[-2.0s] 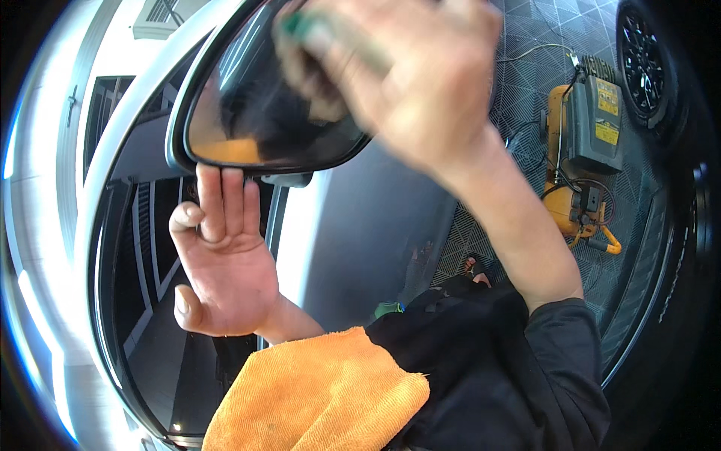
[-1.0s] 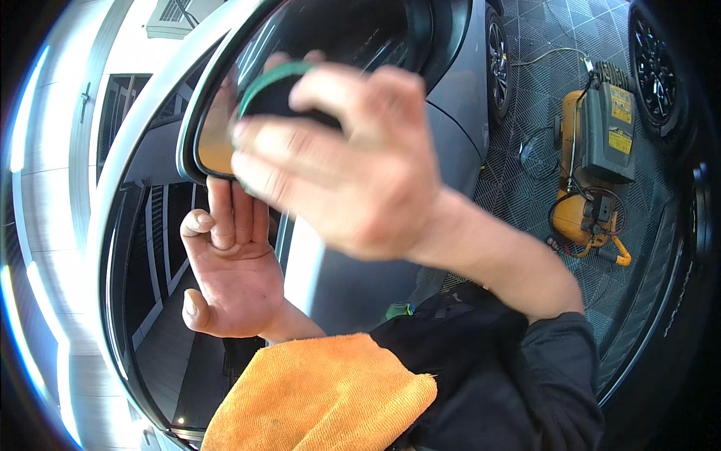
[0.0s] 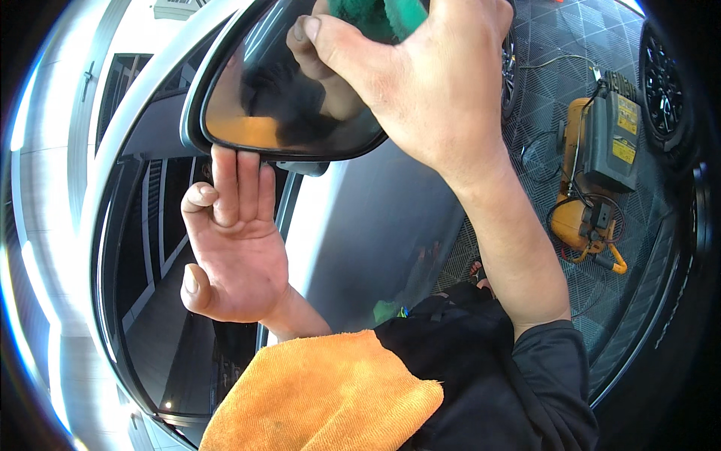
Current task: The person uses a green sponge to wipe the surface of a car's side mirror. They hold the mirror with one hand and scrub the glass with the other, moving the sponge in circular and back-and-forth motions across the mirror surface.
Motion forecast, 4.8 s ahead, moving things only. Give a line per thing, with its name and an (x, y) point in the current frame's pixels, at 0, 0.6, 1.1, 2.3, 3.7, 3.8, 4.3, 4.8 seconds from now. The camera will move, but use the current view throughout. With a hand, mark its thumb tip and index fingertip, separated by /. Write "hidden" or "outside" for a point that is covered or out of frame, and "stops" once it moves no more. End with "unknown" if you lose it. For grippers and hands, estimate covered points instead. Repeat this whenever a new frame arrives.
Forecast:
round green sponge pad with black backing: (389, 16) (387, 15) (396, 51) (292, 85) (378, 10) (384, 7) (382, 13) hidden
right hand: (363, 26)/outside (339, 25)/outside (378, 71)/(376, 21) (317, 126)/(289, 106) (335, 16)/outside (342, 16)/outside (338, 24)/outside (333, 30)/outside

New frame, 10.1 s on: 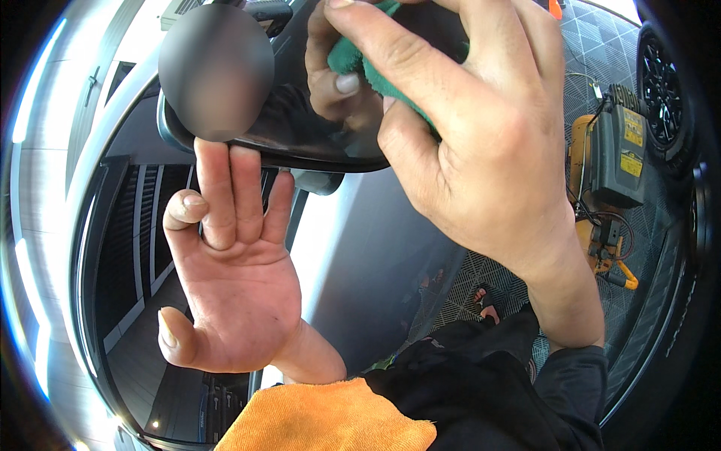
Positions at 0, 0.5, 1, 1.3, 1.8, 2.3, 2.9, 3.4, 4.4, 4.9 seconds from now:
round green sponge pad with black backing: hidden hidden (471, 6) (356, 87) (360, 1) (393, 1) outside (299, 104) (296, 92) (401, 49)

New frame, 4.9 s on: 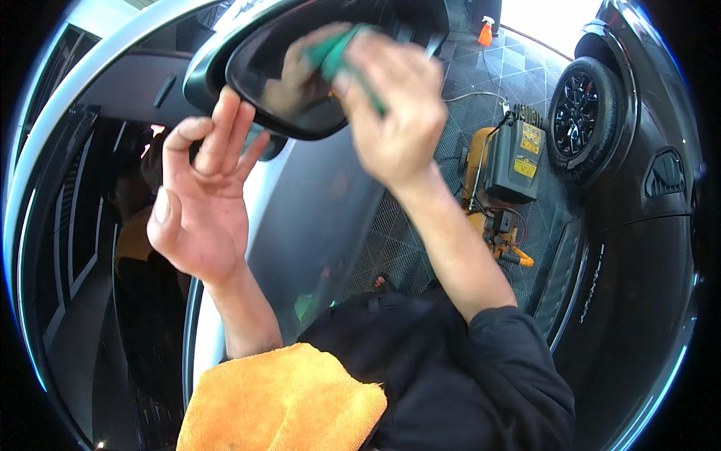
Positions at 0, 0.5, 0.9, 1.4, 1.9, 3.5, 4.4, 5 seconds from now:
round green sponge pad with black backing: (355, 65) (286, 60) (291, 63) (310, 52) (371, 43) (363, 38) (325, 68) (271, 95)
right hand: (330, 75)/(336, 48) (283, 81)/(289, 47) (277, 66)/(285, 35) (289, 55)/(302, 28) (320, 40)/(325, 26) (323, 50)/(331, 25) (290, 52)/(291, 36) (265, 72)/(267, 55)

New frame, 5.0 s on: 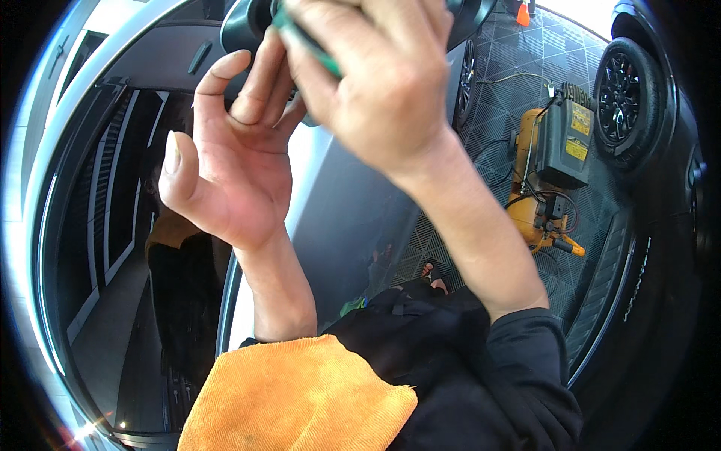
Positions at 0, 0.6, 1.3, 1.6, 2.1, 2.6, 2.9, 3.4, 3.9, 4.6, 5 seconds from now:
round green sponge pad with black backing: (321, 34) (320, 37) (337, 26) (331, 17) outside outside outside outside (332, 19) (343, 18) (322, 28)
left hand: (144, 159)/(236, 49) (146, 155)/(234, 51) (140, 165)/(229, 53) (138, 173)/(232, 55) (138, 172)/(232, 55) (138, 172)/(232, 54) (148, 176)/(231, 61) (141, 185)/(230, 57) (133, 178)/(224, 58) (135, 178)/(230, 58) (140, 171)/(235, 57)
right hand: (313, 11)/outside (329, 10)/outside (342, 20)/(341, 6) (324, 17)/(334, 6) (325, 2)/outside outside outside outside (312, 57)/(313, 37) (342, 13)/outside outside

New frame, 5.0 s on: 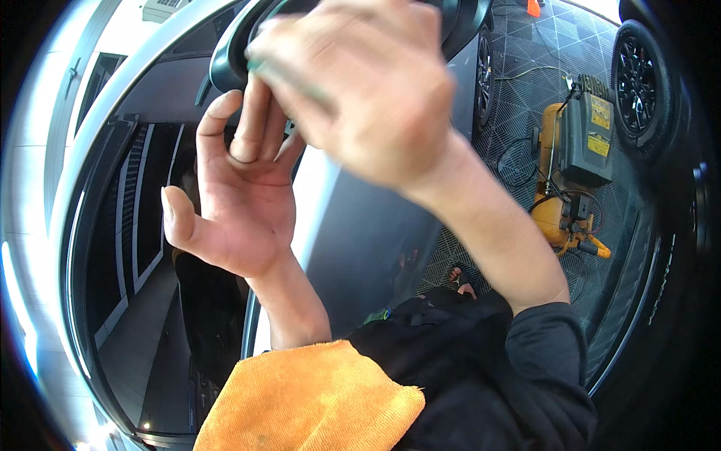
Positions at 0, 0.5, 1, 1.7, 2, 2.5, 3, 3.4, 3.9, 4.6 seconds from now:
round green sponge pad with black backing: (299, 62) (367, 14) outside (414, 50) (357, 73) (432, 5) (336, 46) (392, 1) (337, 42) (344, 52)
right hand: (304, 25)/(310, 16) outside (334, 12)/(330, 1) (376, 51)/(379, 33) (333, 75)/(331, 52) outside (316, 53)/(323, 22) (343, 17)/(354, 2) (332, 29)/(339, 18) (325, 45)/(325, 20)

